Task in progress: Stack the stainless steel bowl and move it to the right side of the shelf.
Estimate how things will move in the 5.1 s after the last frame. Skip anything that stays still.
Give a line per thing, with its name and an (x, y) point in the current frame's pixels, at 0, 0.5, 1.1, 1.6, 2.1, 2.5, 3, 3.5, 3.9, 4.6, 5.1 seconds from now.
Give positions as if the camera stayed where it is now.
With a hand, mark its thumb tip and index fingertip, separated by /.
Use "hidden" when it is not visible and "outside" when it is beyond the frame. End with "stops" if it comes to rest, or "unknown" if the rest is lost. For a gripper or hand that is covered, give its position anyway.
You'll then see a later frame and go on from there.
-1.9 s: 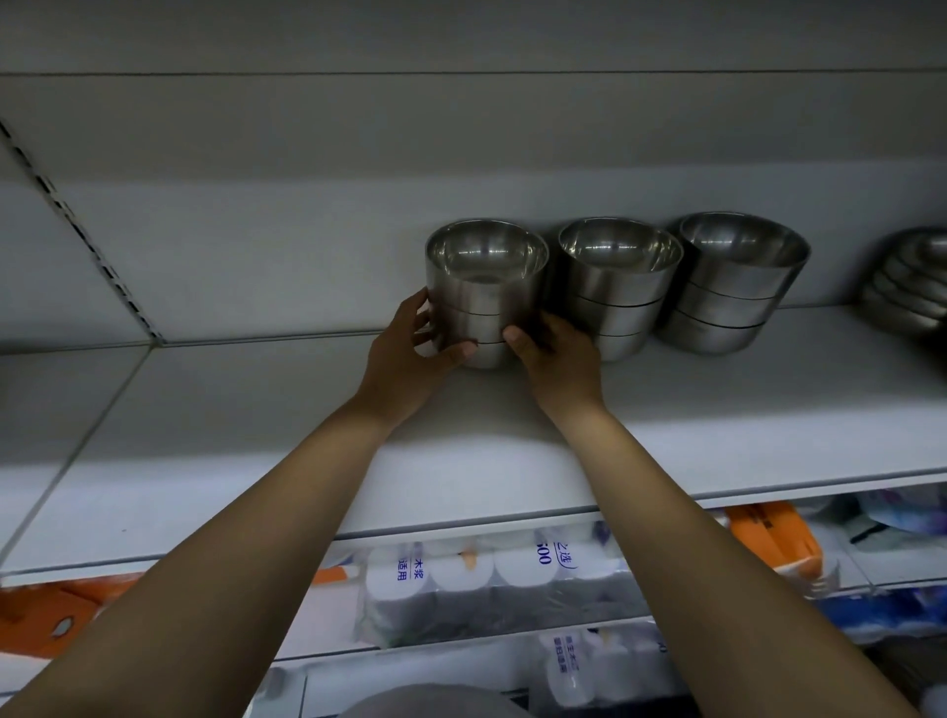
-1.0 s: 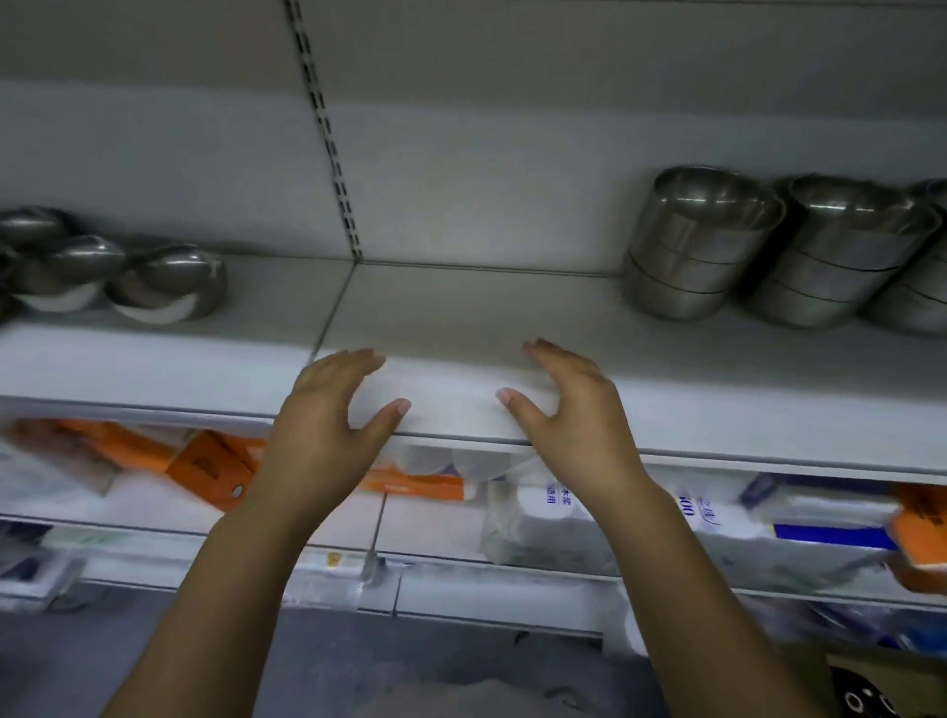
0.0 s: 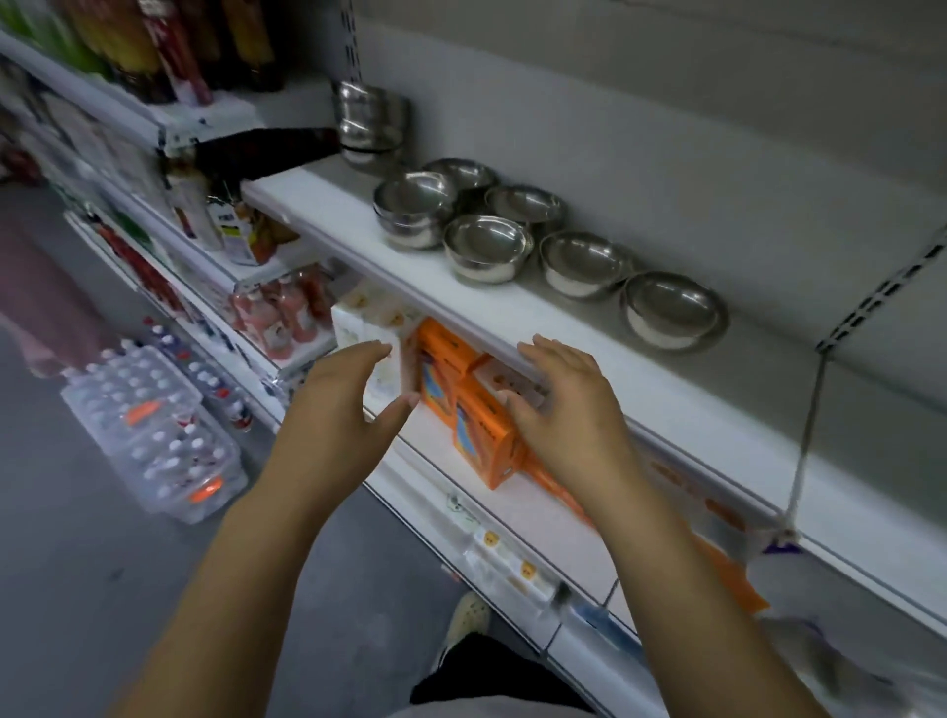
large straight-sided steel bowl: (371, 114) (371, 114) (371, 114) (371, 114) (363, 120) (340, 81) (285, 114) (288, 165) (291, 174) (270, 133) (270, 133)
small steel bowl: (371, 95) (371, 95) (371, 95) (371, 95) (370, 101) (348, 58) (296, 93) (298, 147) (302, 153) (294, 120) (327, 144)
left hand: (410, 396)/(386, 345) (367, 231)/(337, 193) (339, 155)/(319, 141) (340, 107)/(329, 106) (353, 123)/(356, 111) (329, 81)/(327, 57) (271, 117)/(287, 104) (277, 174)/(293, 137) (280, 177)/(292, 136) (249, 96)/(289, 123) (286, 124)/(314, 138)
right hand: (506, 397)/(519, 345) (434, 242)/(444, 202) (399, 167)/(418, 144) (363, 106)/(395, 101) (366, 109)/(378, 114) (345, 71)/(367, 65) (284, 100)/(317, 86) (290, 167)/(318, 135) (309, 174)/(311, 164) (297, 160)/(302, 150) (380, 219)/(397, 207)

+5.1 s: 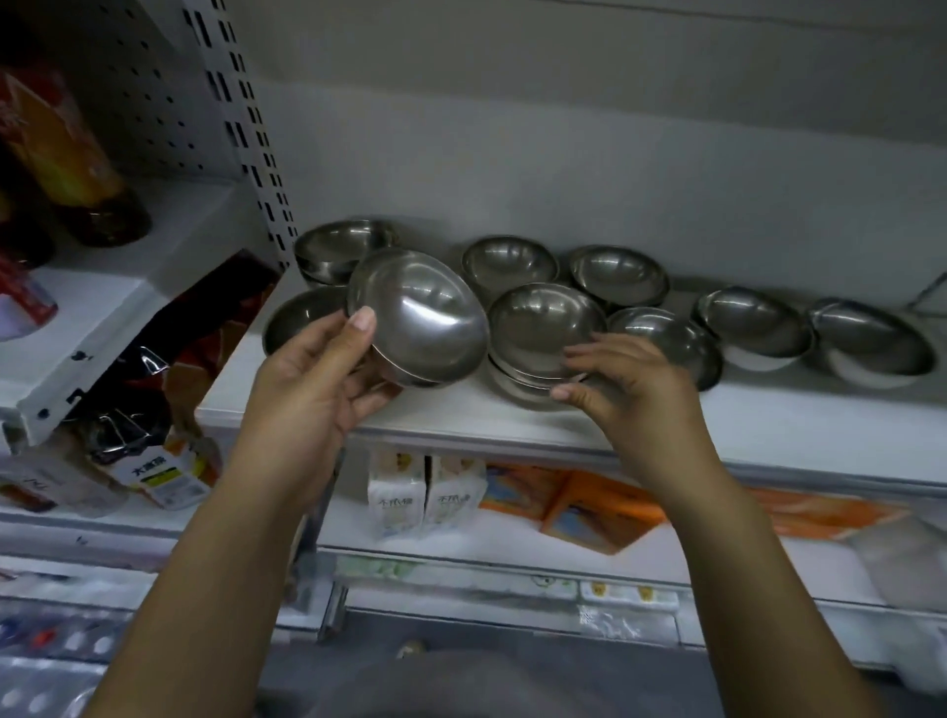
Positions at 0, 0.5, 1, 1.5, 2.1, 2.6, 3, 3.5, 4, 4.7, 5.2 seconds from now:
small steel bowl: (417, 317) (427, 315) (467, 332) (484, 408) (435, 455) (435, 456) (455, 441) (455, 439) (463, 429) (535, 407) (532, 397)
small steel bowl: (545, 332) (545, 335) (578, 263) (498, 350) (438, 398) (437, 399) (450, 392) (459, 412) (475, 411) (540, 390) (533, 380)
small steel bowl: (533, 385) (533, 385) (533, 385) (533, 385) (533, 385) (563, 304) (534, 344) (510, 365) (500, 357) (558, 343) (549, 334)
left hand: (368, 325)/(377, 312) (376, 325)/(388, 309) (418, 330)/(403, 291) (454, 344)/(446, 336) (397, 424)/(390, 392) (388, 418)/(382, 394) (418, 380)/(415, 364) (424, 361)/(433, 360) (421, 336)/(454, 345) (512, 354)/(502, 322) (508, 343)/(498, 318)
right hand: (553, 393)/(558, 364) (569, 381)/(569, 377) (609, 330)/(620, 320) (537, 421)/(535, 418) (542, 412)/(550, 367) (570, 374)/(576, 353) (555, 424)/(549, 413) (495, 456)/(504, 388) (558, 340)/(548, 313) (665, 360)/(659, 354) (664, 377)/(668, 377)

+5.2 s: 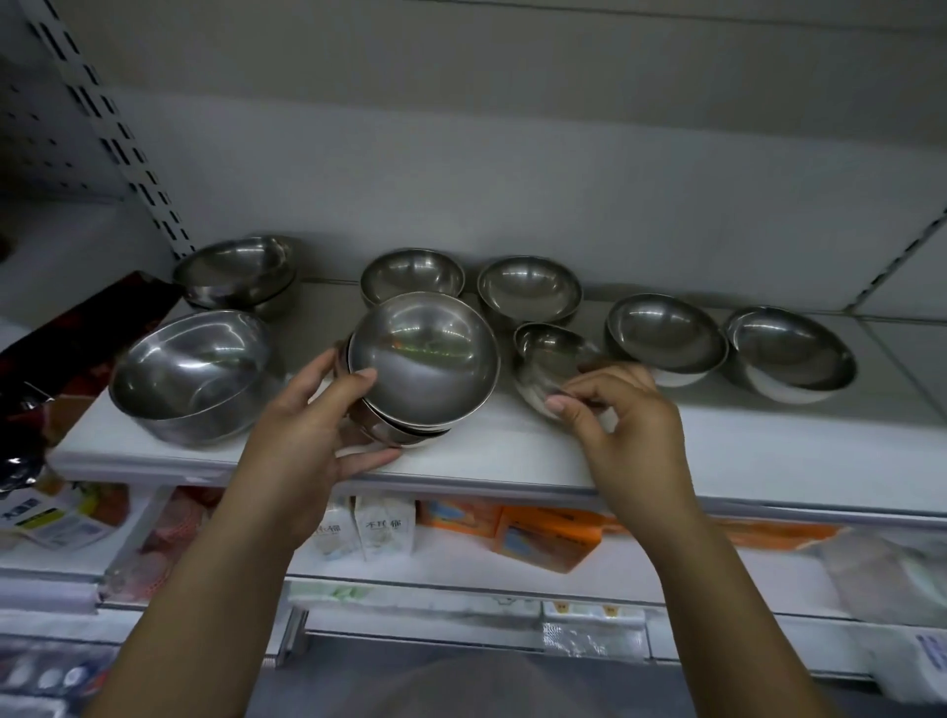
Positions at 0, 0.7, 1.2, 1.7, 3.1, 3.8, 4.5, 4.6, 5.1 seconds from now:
small steel bowl: (402, 429) (400, 431) (400, 432) (385, 428) outside outside outside outside outside
small steel bowl: (410, 410) (405, 411) (407, 413) (389, 408) outside outside outside outside outside
small steel bowl: (423, 360) (404, 384) (402, 388) (376, 384) outside outside outside outside outside
small steel bowl: (562, 370) (452, 331) (442, 348) (425, 340) outside outside outside outside outside
left hand: (373, 372)/(361, 346) (374, 359)/(359, 336) (374, 364)/(360, 338) (338, 335)/(372, 341) outside outside outside outside outside
right hand: (550, 403)/(555, 402) (462, 396)/(458, 397) (473, 294)/(459, 294) (492, 298)/(440, 313) outside outside outside outside outside

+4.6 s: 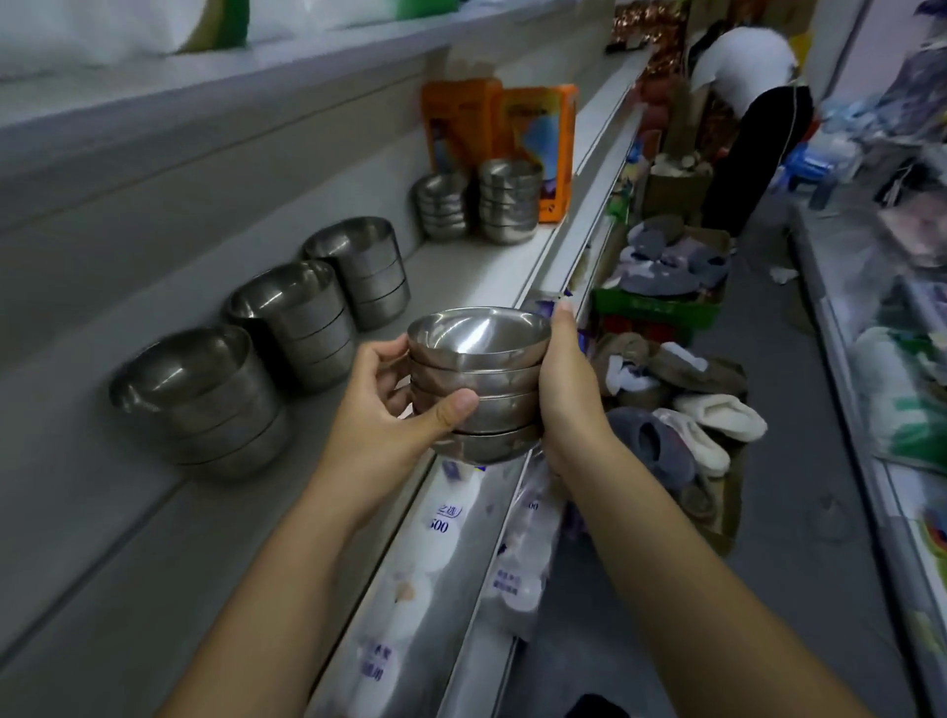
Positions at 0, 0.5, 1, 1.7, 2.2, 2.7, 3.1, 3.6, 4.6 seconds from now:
small steel bowl: (482, 443) (509, 299) (498, 271) (465, 271) (432, 260) (428, 259) (428, 259) (428, 259) hidden
small steel bowl: (481, 410) (507, 277) (497, 253) (464, 255) (432, 246) (425, 247) (425, 247) (425, 247) hidden
small steel bowl: (479, 379) (501, 260) (491, 243) (459, 245) (427, 236) (421, 234) (421, 234) (421, 234) hidden
small steel bowl: (479, 338) (493, 236) (481, 223) (447, 224) (415, 217) (409, 214) (409, 214) (409, 214) hidden
left hand: (478, 407)/(424, 346) (500, 276)/(462, 256) (503, 253)/(455, 235) (471, 272)/(430, 252) (450, 246)/(399, 239) (451, 275)/(409, 270) (450, 314)/(411, 312) (309, 551)/(232, 573) unknown
right hand: (558, 294)/(501, 334) (533, 207)/(504, 238) (505, 202)/(482, 218) (482, 232)/(469, 235) (449, 228)/(438, 238) (452, 245)/(443, 237) (459, 274)/(447, 260) (332, 472)/(309, 444) unknown

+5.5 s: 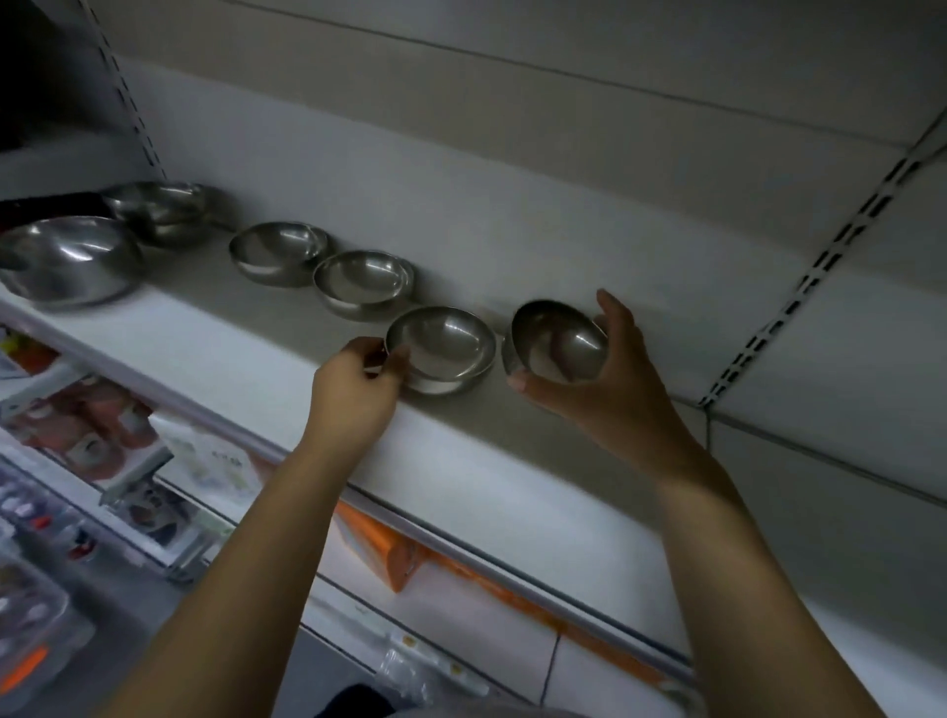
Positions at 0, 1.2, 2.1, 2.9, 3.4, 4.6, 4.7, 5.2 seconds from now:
small steel bowl: (556, 345) (452, 344) (448, 349) (434, 377) (411, 371) (350, 344) stops
small steel bowl: (440, 349) (387, 366) (387, 374) (379, 379) (354, 369) (298, 342) stops
small steel bowl: (364, 283) (364, 283) (362, 247) (431, 323) (407, 315) (343, 290) (345, 291) (331, 318)
small steel bowl: (278, 252) (278, 252) (278, 252) (278, 252) (278, 252) (264, 196) (282, 203) (318, 267)
left hand: (406, 342)/(398, 351) (372, 315)/(379, 337) (310, 257)/(324, 269) (366, 281)/(356, 323) (337, 269)/(345, 325) (212, 204)/(217, 220) (223, 201)/(226, 222) (255, 233)/(255, 269)
right hand: (518, 380)/(596, 289) (450, 309)/(478, 309) (461, 319)/(446, 317) (479, 307)/(490, 324) (452, 301)/(438, 305) (370, 262)/(366, 270) (378, 262)/(365, 270) (370, 254)/(369, 257)

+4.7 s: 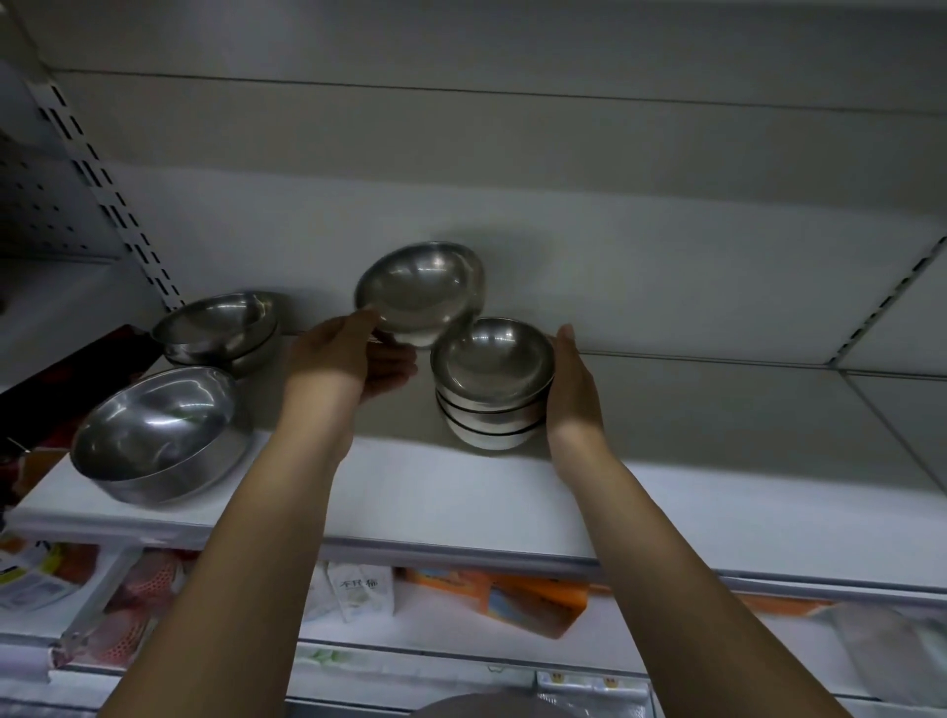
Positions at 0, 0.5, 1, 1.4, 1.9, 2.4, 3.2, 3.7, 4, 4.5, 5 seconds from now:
small steel bowl: (493, 416) (492, 420) (491, 420) (512, 436) (702, 486) outside outside outside outside outside outside
small steel bowl: (493, 437) (492, 439) (490, 438) (511, 455) (698, 503) outside outside outside outside outside outside
small steel bowl: (493, 364) (493, 397) (490, 397) (514, 414) (716, 464) outside outside outside outside outside outside
small steel bowl: (419, 293) (485, 350) (489, 349) (513, 359) (713, 400) outside outside outside outside outside outside
left hand: (373, 311)/(389, 334) (427, 336)/(439, 376) (430, 337)/(460, 352) (447, 340)/(494, 351) (649, 364)/(676, 379) outside outside outside outside outside outside
right hand: (561, 327)/(522, 337) (557, 323)/(529, 324) (557, 325)/(526, 325) (596, 340)/(546, 350) (835, 399)/(746, 391) outside outside outside outside outside outside

